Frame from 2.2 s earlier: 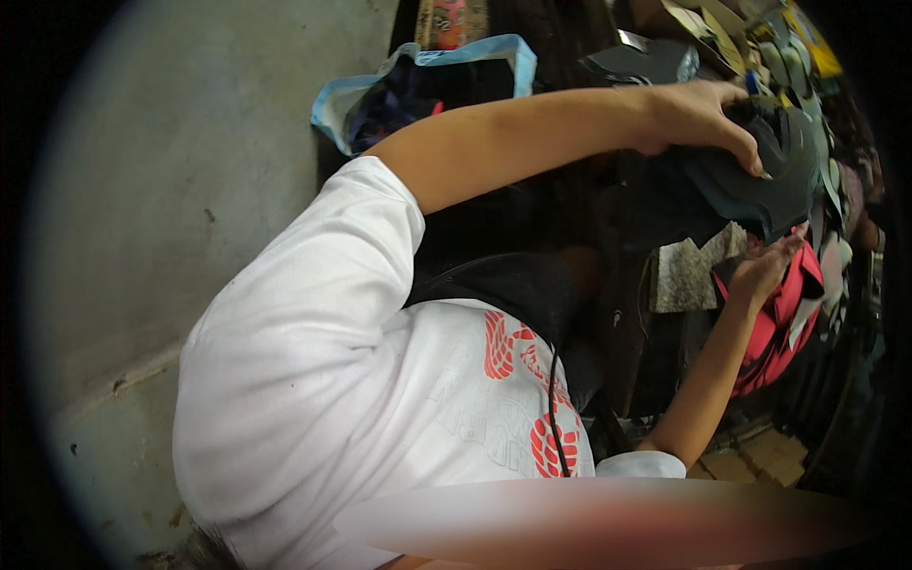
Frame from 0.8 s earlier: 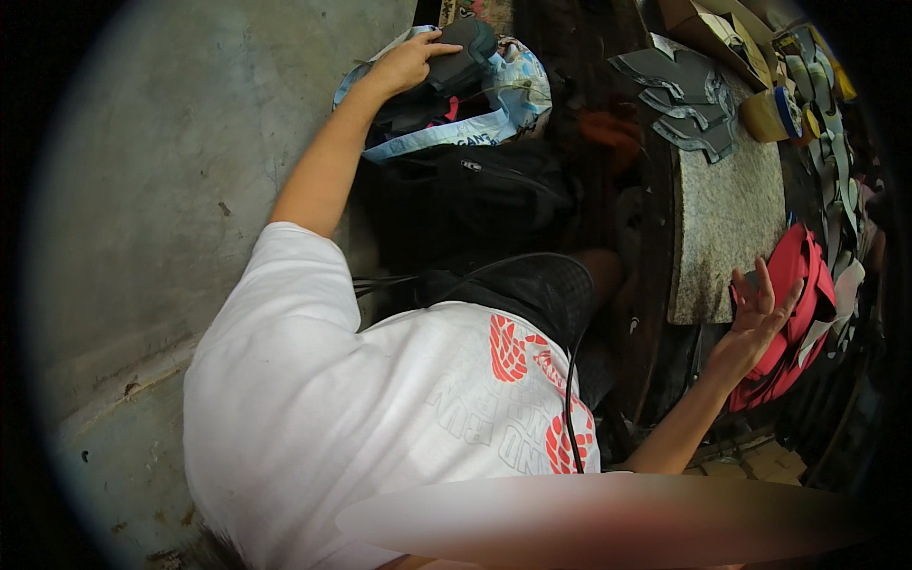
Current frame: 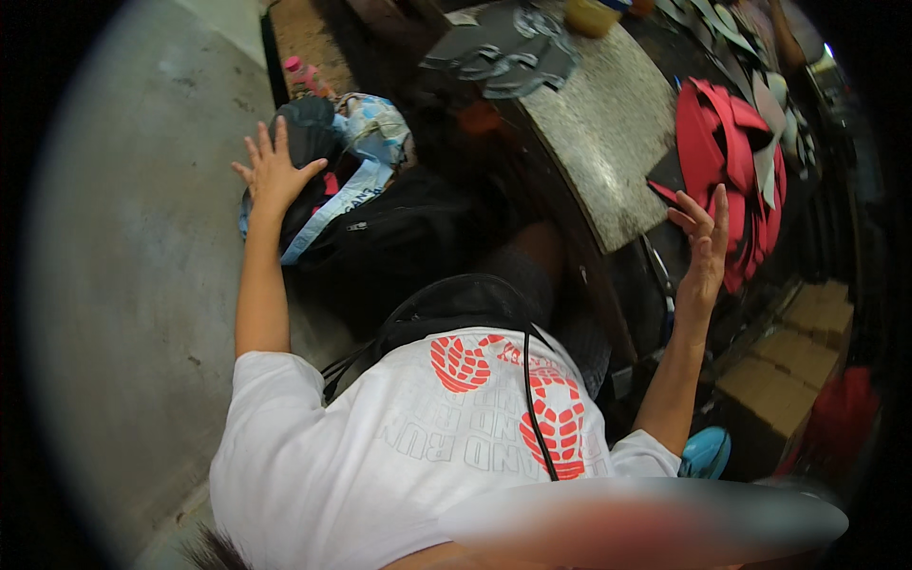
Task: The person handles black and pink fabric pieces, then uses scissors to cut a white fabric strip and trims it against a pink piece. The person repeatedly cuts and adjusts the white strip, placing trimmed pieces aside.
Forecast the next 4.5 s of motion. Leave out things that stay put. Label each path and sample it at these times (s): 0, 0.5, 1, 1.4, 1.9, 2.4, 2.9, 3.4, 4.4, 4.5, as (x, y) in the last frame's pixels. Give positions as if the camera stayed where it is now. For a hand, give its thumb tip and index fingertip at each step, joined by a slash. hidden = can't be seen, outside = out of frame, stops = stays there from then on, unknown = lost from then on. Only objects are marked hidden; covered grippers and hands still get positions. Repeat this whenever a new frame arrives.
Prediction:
U-shaped pink and black fabric piece: hidden (736, 145) (734, 129) (700, 115) (695, 118) (709, 129) (617, 168) stops
white fabric sheet: (767, 168) (767, 168) (767, 168) (767, 168) (767, 168) (767, 168) (761, 173) (654, 250) (663, 261) (664, 260)
blue-handled scissors: (663, 285) (663, 285) (663, 285) (663, 285) (663, 285) (667, 294) (663, 328) (675, 352) (623, 323) (624, 322)
left hand: (320, 160)/(281, 115) (585, 193)/(637, 150) (675, 168)/(700, 131) (610, 168)/(636, 157) (599, 178)/(621, 166) (646, 176)/(658, 153) (764, 154)/(758, 148) (621, 219)/(629, 187) (616, 251)/(620, 235) (615, 252)/(620, 236)
right hand: (709, 236)/(716, 188) (684, 297)/(709, 277) (706, 231)/(753, 202) (690, 182)/(725, 141) (717, 178)/(746, 149) (674, 332)/(690, 315) (661, 361)/(674, 341) (676, 384)/(644, 370) (623, 341)/(601, 346) (622, 343)/(601, 348)

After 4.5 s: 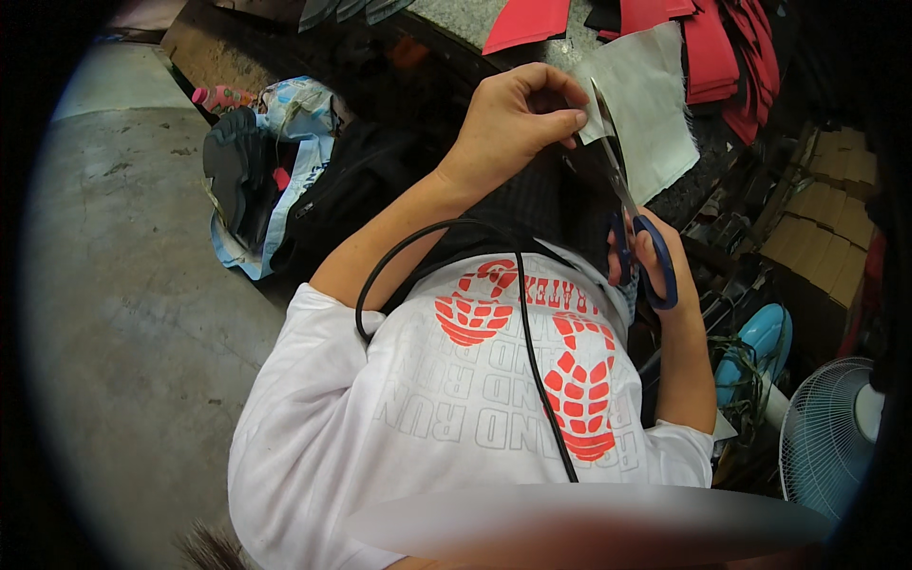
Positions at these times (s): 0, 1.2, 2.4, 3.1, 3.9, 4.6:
U-shaped pink and black fabric piece: (530, 19) (530, 19) (530, 19) outside (607, 30) (565, 45)
white fabric sheet: (641, 108) (712, 69) stops
small white fabric strip: (589, 114) (585, 116) (644, 57) (704, 51) (654, 107) (658, 87)
blue-handled scissors: (627, 202) (653, 74) (715, 85) stops
left hand: (586, 121)/(586, 101) (587, 127)/(589, 89) (649, 70)/outside (637, 22)/outside (643, 102)/(608, 111) (569, 47)/(585, 64)
right hand: (632, 229)/(614, 240) (646, 113)/(677, 94) (701, 95)/(720, 73) (698, 64)/(713, 50) (655, 111)/(661, 88) (661, 90)/(675, 82)

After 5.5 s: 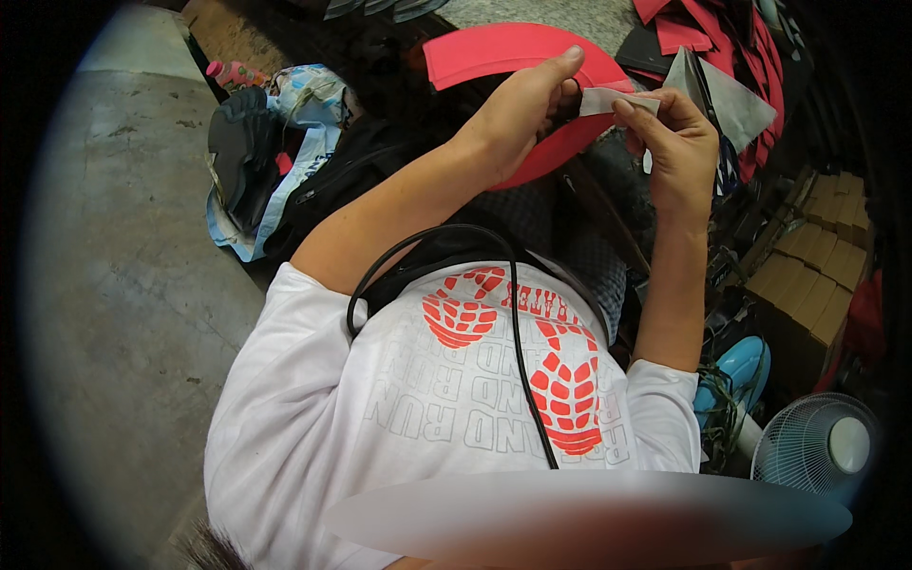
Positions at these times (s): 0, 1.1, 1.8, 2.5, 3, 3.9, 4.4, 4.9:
U-shaped pink and black fabric piece: (590, 77) (603, 91) (605, 101) (617, 69) (631, 82) (611, 113) stops
white fabric sheet: (718, 103) (718, 103) (718, 103) (718, 103) (718, 103) (726, 171) (737, 141) (736, 157)
small white fabric strip: (618, 103) (621, 119) (616, 140) (625, 103) (618, 103) stops
blue-handled scissors: (712, 125) (712, 125) (712, 125) (712, 125) (709, 128) (689, 182) stops
pile of pink fabric pieces: (718, 50) (718, 50) (718, 50) (718, 50) (718, 50) (725, 62) (729, 48) (745, 49)
left hand: (570, 51)/(607, 98) (605, 125)/(607, 125) (603, 137)/(599, 137) (596, 126)/(622, 87) (603, 113)/(617, 67) (696, 145)/(748, 152) (732, 114)/(762, 88) (752, 133)/(792, 63)
right hand: (616, 103)/(627, 101) (640, 112)/(647, 103) (615, 141)/(613, 132) (608, 103)/(622, 95) (696, 159)/(722, 141) (764, 157)/(793, 153) (727, 136)/(779, 133) (822, 109)/(817, 98)

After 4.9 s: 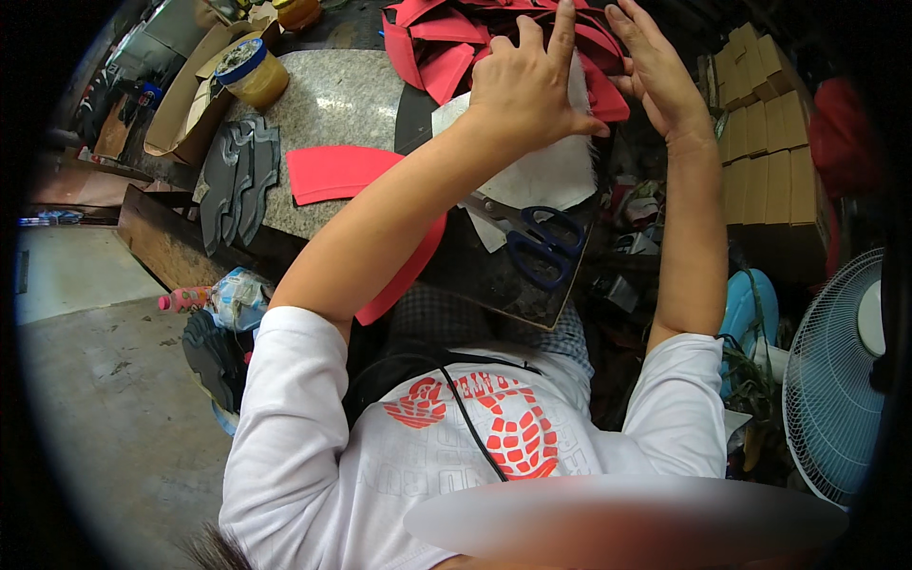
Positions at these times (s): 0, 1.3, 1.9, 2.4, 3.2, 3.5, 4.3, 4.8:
U-shaped pink and black fabric piece: (416, 235) (416, 235) (416, 235) (407, 221) (381, 204) (387, 200) (375, 217) (386, 206)
white fabric sheet: (539, 168) (477, 123) stops
small white fabric strip: (437, 195) (437, 195) (437, 195) (435, 186) (404, 192) stops
hammer: hidden (594, 132) (680, 169) (521, 169) (510, 141) (482, 161) (458, 186) (467, 174)
pile of pink fabric pieces: (499, 40) (535, 43) (552, 58) (451, 52) stops
left hand: (576, 105)/outside (515, 48)/outside (581, 65)/outside (420, 195)/(419, 169) (422, 205)/(380, 140) (428, 200)/(384, 135) (424, 206)/(366, 136) (427, 200)/(353, 126)
right hand: (618, 13)/(616, 2) (595, 140)/(618, 79) (655, 209)/(652, 187) (543, 204)/(554, 178) (534, 184)/(529, 130) (510, 189)/(504, 143) (473, 206)/(455, 167) (487, 198)/(473, 152)

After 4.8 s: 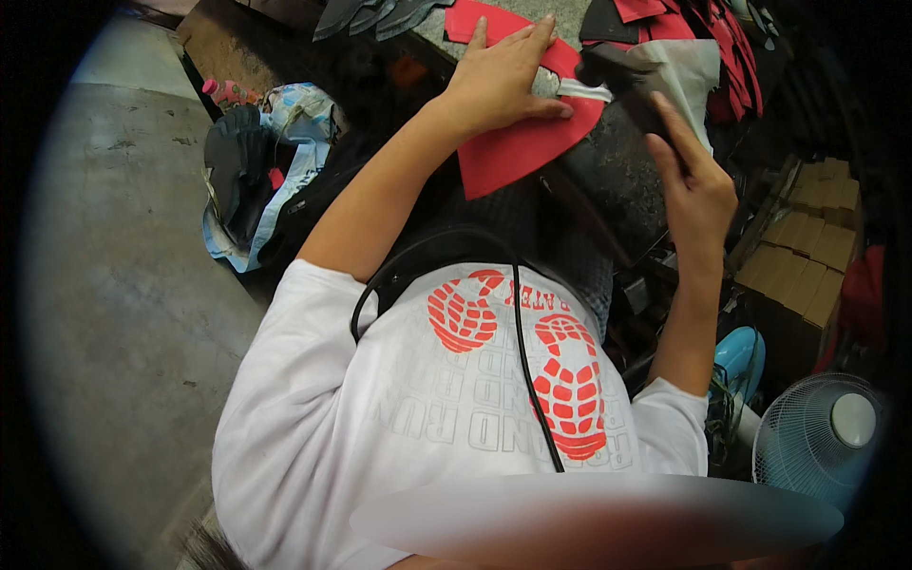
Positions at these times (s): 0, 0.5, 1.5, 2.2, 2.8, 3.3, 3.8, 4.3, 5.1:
U-shaped pink and black fabric piece: (573, 85) (575, 82) (570, 82) (571, 81) (570, 77) (591, 58) outside outside (562, 35)
small white fabric strip: (584, 91) (584, 91) (584, 91) (584, 91) (584, 91) (635, 75) hidden hidden hidden
hammer: (644, 111) (700, 118) (654, 116) (637, 111) (647, 119) (662, 176) (639, 160) stops
left hand: (570, 111)/(546, 11) (569, 110)/(545, 13) (577, 125)/(541, 13) (573, 124)/(542, 16) (571, 123)/(555, 30) (587, 146)/(608, 69) outside outside (498, 28)/(554, 57)
right hand: (650, 140)/(663, 99) (681, 154)/(702, 122) (662, 152)/(675, 120) (641, 147)/(649, 109) (641, 155)/(654, 121) (656, 216)/(673, 183) (651, 217)/(678, 169) (654, 218)/(677, 171) (650, 223)/(670, 174)

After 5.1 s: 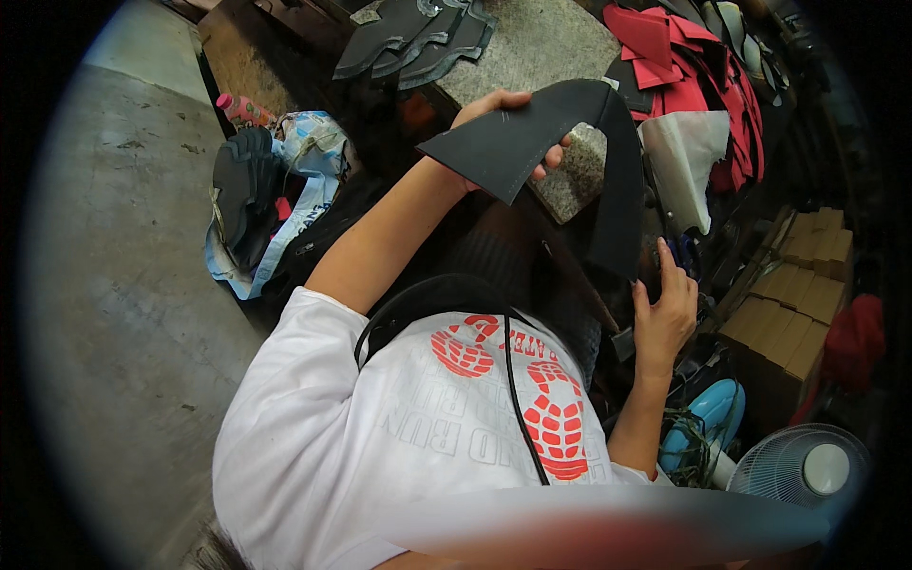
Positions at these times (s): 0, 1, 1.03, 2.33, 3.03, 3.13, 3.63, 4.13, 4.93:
U-shaped pink and black fabric piece: (577, 108) (313, 20) (323, 11) (567, 9) stops
glue jar with blue lid: outside outside outside hidden outside (662, 64) (624, 124) (618, 97) outside
left hand: (516, 90)/(567, 126) outside outside outside outside (673, 57)/outside (636, 108)/(655, 72) (646, 88)/(625, 44) outside
right hand: (639, 286)/(663, 242) (640, 290)/(657, 253) (640, 289)/(657, 253) (637, 279)/(656, 248) (621, 179)/(699, 126) (613, 149)/(710, 102) (671, 137)/(631, 105) (640, 127)/(658, 100) (575, 173)/(635, 126)

